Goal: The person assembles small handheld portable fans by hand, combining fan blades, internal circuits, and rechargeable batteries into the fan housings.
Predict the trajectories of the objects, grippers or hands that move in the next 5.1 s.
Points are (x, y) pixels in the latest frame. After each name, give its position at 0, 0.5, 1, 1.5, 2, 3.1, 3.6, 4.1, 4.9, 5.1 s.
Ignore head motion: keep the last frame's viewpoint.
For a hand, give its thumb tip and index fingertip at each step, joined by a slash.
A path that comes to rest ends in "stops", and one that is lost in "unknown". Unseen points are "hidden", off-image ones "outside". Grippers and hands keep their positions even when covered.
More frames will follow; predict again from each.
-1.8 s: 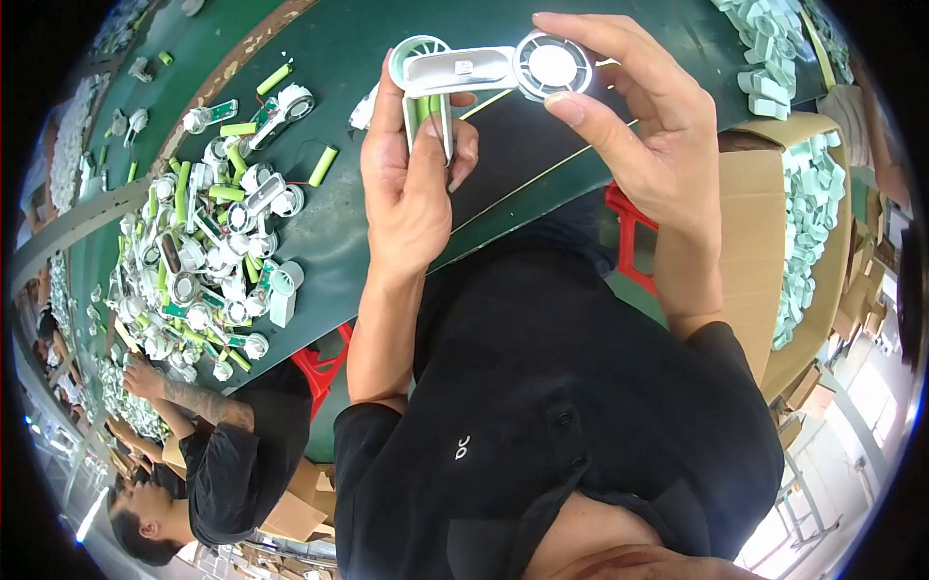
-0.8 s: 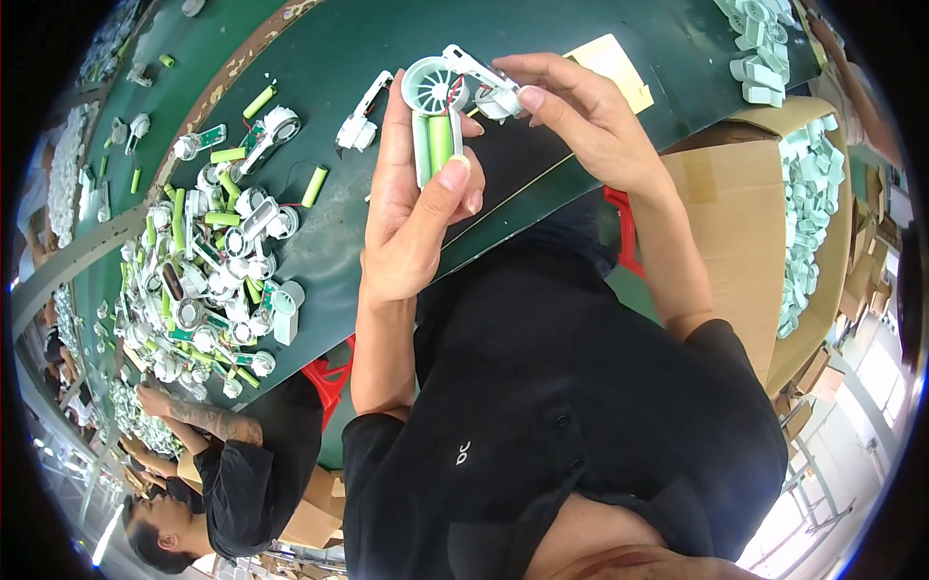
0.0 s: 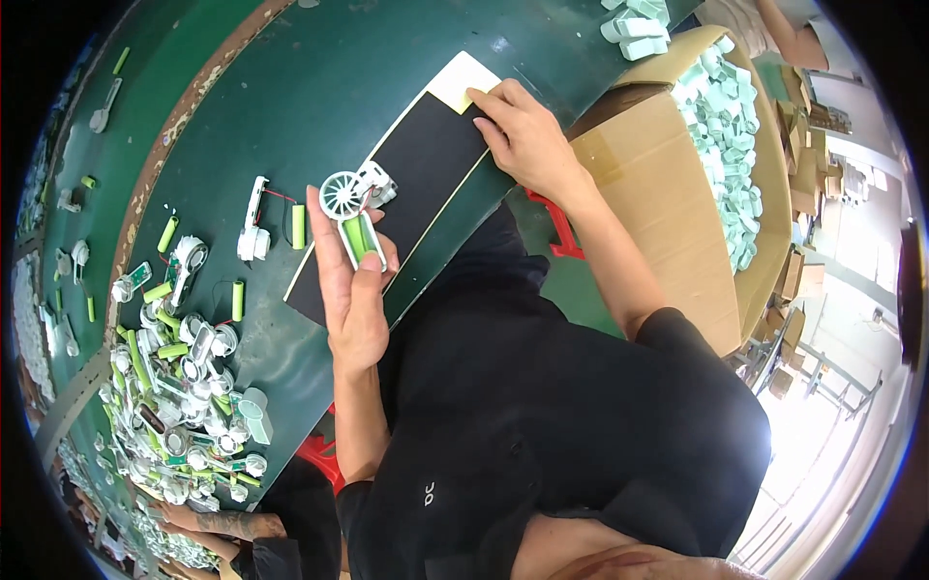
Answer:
mint fan housing: (351, 216) (362, 208) (365, 201) (362, 200) (353, 196) (332, 187) (332, 190) (333, 205) (340, 224) (332, 218)
white fan motor assembly with battery: (374, 186) (379, 181) (386, 168) hidden hidden (378, 183) (370, 178) (362, 171) (390, 231) (383, 206)
small black foam pad: (475, 112) (475, 114) (478, 164) (396, 240) (381, 237) (358, 220) (352, 219) (344, 229) (343, 245) hidden
left hand: (373, 252)/(314, 189) (384, 233)/(323, 182) (385, 233)/(320, 176) (393, 243)/(316, 188) (393, 242)/(311, 187) (377, 228)/(290, 186) (370, 226)/(296, 182) (355, 241)/(287, 177) (340, 234)/(304, 181) (333, 228)/(295, 183)
right hand: (481, 120)/(470, 96) (480, 117)/(482, 104) (488, 167)/(489, 151) (422, 211)/(419, 207) (391, 215)/(396, 212) (372, 190)/(364, 185) (359, 216)/(350, 207) (426, 212)/(382, 164) (402, 179)/(381, 216) (405, 172)/(384, 172)

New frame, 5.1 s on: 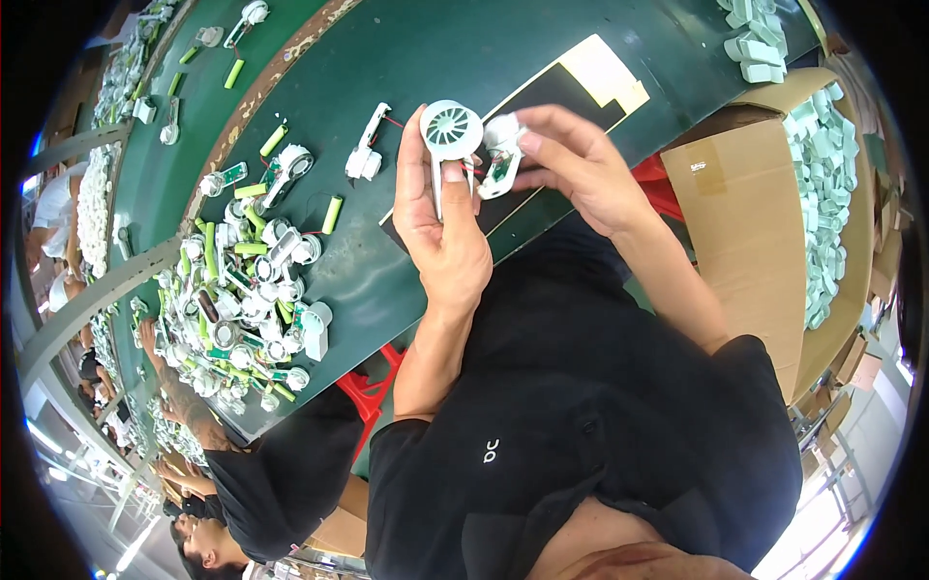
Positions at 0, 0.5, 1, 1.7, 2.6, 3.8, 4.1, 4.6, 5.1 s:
mint fan housing: (451, 151) (462, 139) (460, 150) (475, 149) (545, 178) (179, 55) (150, 91) outside outside
white fan motor assembly with battery: (501, 154) (507, 146) (498, 148) (507, 155) (567, 191) (177, 52) (151, 89) outside outside
white fan motor assembly with battery: (367, 146) (367, 146) (367, 146) (367, 146) (367, 146) (367, 146) (367, 146) (398, 98) (586, 106)
left hand: (451, 160)/(421, 112) (460, 152)/(433, 109) (480, 161)/(445, 113) (488, 168)/(432, 107) (559, 215)/(531, 163) (205, 72)/(217, 83) (169, 85)/(154, 114) (215, 1)/(174, 12) (743, 47)/(732, 20)
right hand: (529, 126)/(507, 124) (519, 160)/(516, 106) (502, 152)/(498, 112) (500, 153)/(490, 120) (561, 89)/(557, 129) (589, 101)/(588, 95) (485, 118)/(482, 100) (391, 160)/(394, 147) (543, 117)/(555, 87)

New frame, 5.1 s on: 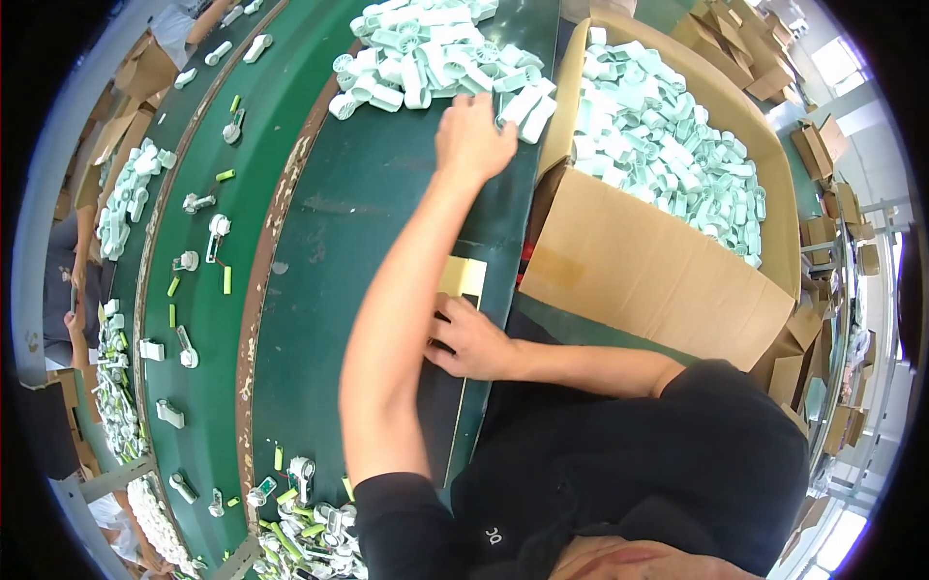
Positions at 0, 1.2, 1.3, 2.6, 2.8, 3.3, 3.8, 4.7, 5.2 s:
mint fan housing: (479, 101) (328, 417) (330, 423) (372, 417) (373, 411) (376, 413) (370, 415) (378, 416) (345, 437)
white fan motor assembly with battery: (436, 328) (403, 309) (403, 310) (375, 402) (382, 413) (389, 417) (392, 418) (381, 416) (356, 428)
left hand: (502, 125)/(478, 108) (346, 412)/(333, 407) (348, 418)/(335, 410) (378, 429)/(372, 393) (387, 427)/(340, 393) (394, 430)/(336, 398) (383, 428)/(330, 400) (389, 432)/(342, 394) (371, 450)/(321, 417)
right hand: (422, 349)/(410, 328) (425, 316)/(412, 289) (426, 315)/(412, 288) (429, 377)/(386, 366) (436, 391)/(393, 380) (442, 392)/(399, 383) (448, 398)/(405, 384) (430, 400)/(392, 383) (445, 281)/(430, 262)

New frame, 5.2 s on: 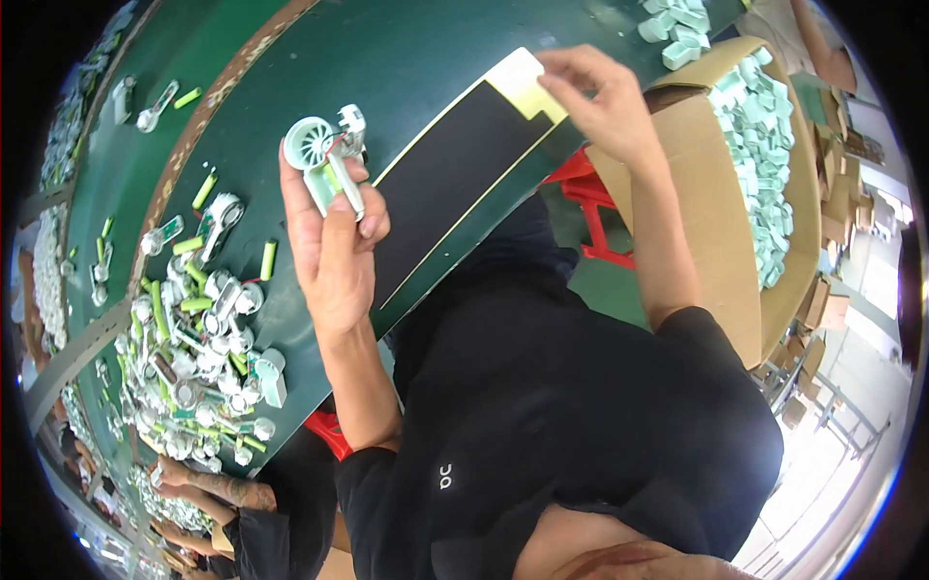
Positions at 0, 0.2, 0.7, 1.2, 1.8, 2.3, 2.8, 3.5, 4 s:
mint fan housing: (319, 165) (354, 164) (415, 158) (399, 159) (406, 155) (409, 153) (403, 150) (396, 142) (393, 149)
white fan motor assembly with battery: (348, 152) (383, 149) (442, 131) (425, 140) hidden hidden hidden hidden hidden
small black foam pad: (556, 112) (556, 112) (532, 117) (535, 127) (386, 260) (437, 242) (457, 224) (414, 236) (412, 217)
left hand: (346, 193)/(303, 129) (371, 201)/(335, 128) (438, 190)/(374, 127) (421, 190)/(356, 136) (433, 204)/(364, 137) (443, 194)/(374, 132) (436, 194)/(361, 132) (438, 184)/(353, 132) (408, 180)/(354, 131)
right hand: (543, 81)/(539, 58) (542, 124)/(537, 104) (547, 123)/(552, 119) (552, 124)/(552, 121) (462, 169)/(463, 166) (471, 162)/(472, 157) (457, 162)/(461, 161) (432, 163)/(431, 161) (418, 173)/(413, 164)

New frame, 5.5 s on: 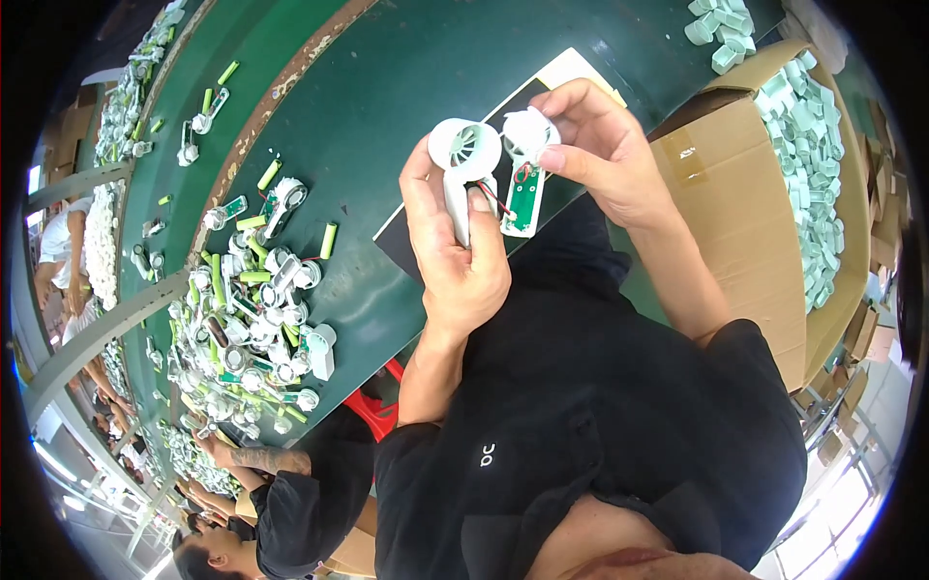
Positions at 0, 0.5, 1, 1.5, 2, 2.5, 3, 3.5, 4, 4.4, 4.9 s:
mint fan housing: (464, 171) (459, 167) (465, 162) (473, 165) (478, 164) (490, 171) (516, 181) (543, 192) (453, 148) (331, 119) (191, 69)
white fan motor assembly with battery: (527, 164) (525, 158) (523, 165) (511, 165) (527, 162) (532, 171) (546, 185) (564, 201) (447, 147) (327, 119) (188, 69)
left hand: (474, 191)/(444, 135) (461, 217)/(420, 128) (451, 179)/(429, 124) (494, 181)/(450, 118) (500, 182)/(428, 119) (510, 192)/(452, 120) (526, 201)/(485, 123) (552, 217)/(524, 164) (454, 171)/(468, 155) (353, 140)/(358, 123) (204, 62)/(192, 90)
right hand: (544, 153)/(546, 115) (547, 154)/(537, 99) (550, 165)/(547, 98) (530, 166)/(517, 118) (532, 164)/(514, 121) (535, 163)/(512, 121) (532, 146)/(512, 97) (537, 90)/(536, 136) (591, 56)/(562, 68) (577, 112)/(569, 116) (559, 85)/(556, 82)

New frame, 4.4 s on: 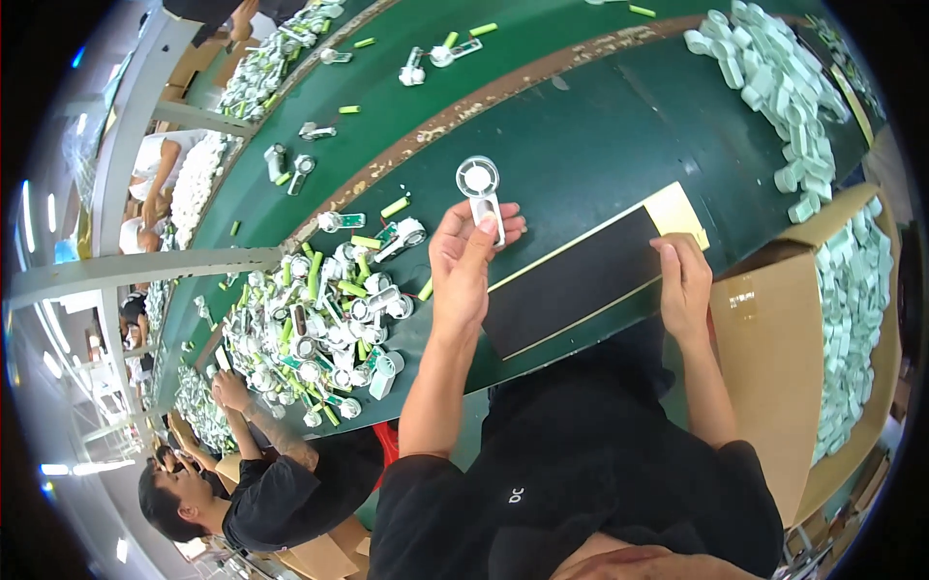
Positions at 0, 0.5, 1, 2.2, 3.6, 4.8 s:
mint fan housing: (483, 197) (342, 73) hidden (434, 23) hidden hidden
white fan motor assembly with battery: (480, 196) (339, 71) hidden (439, 20) hidden hidden
mint fan housing: hidden hidden hidden (782, 173) (547, 238) (564, 248)
white fan motor assembly with battery: (402, 238) (402, 238) (402, 238) (639, 251) (647, 254) (605, 255)
left hand: (489, 216)/(493, 199) (356, 71)/(336, 91) (326, 119)/(319, 123) (783, 185)/(774, 144) (521, 229)/(557, 229) (563, 263)/(563, 218)
right hand: (667, 244)/(660, 244) (659, 215)/(657, 212) (483, 233)/(478, 220) (614, 256)/(638, 227) (668, 253)/(672, 200) (632, 258)/(621, 209)

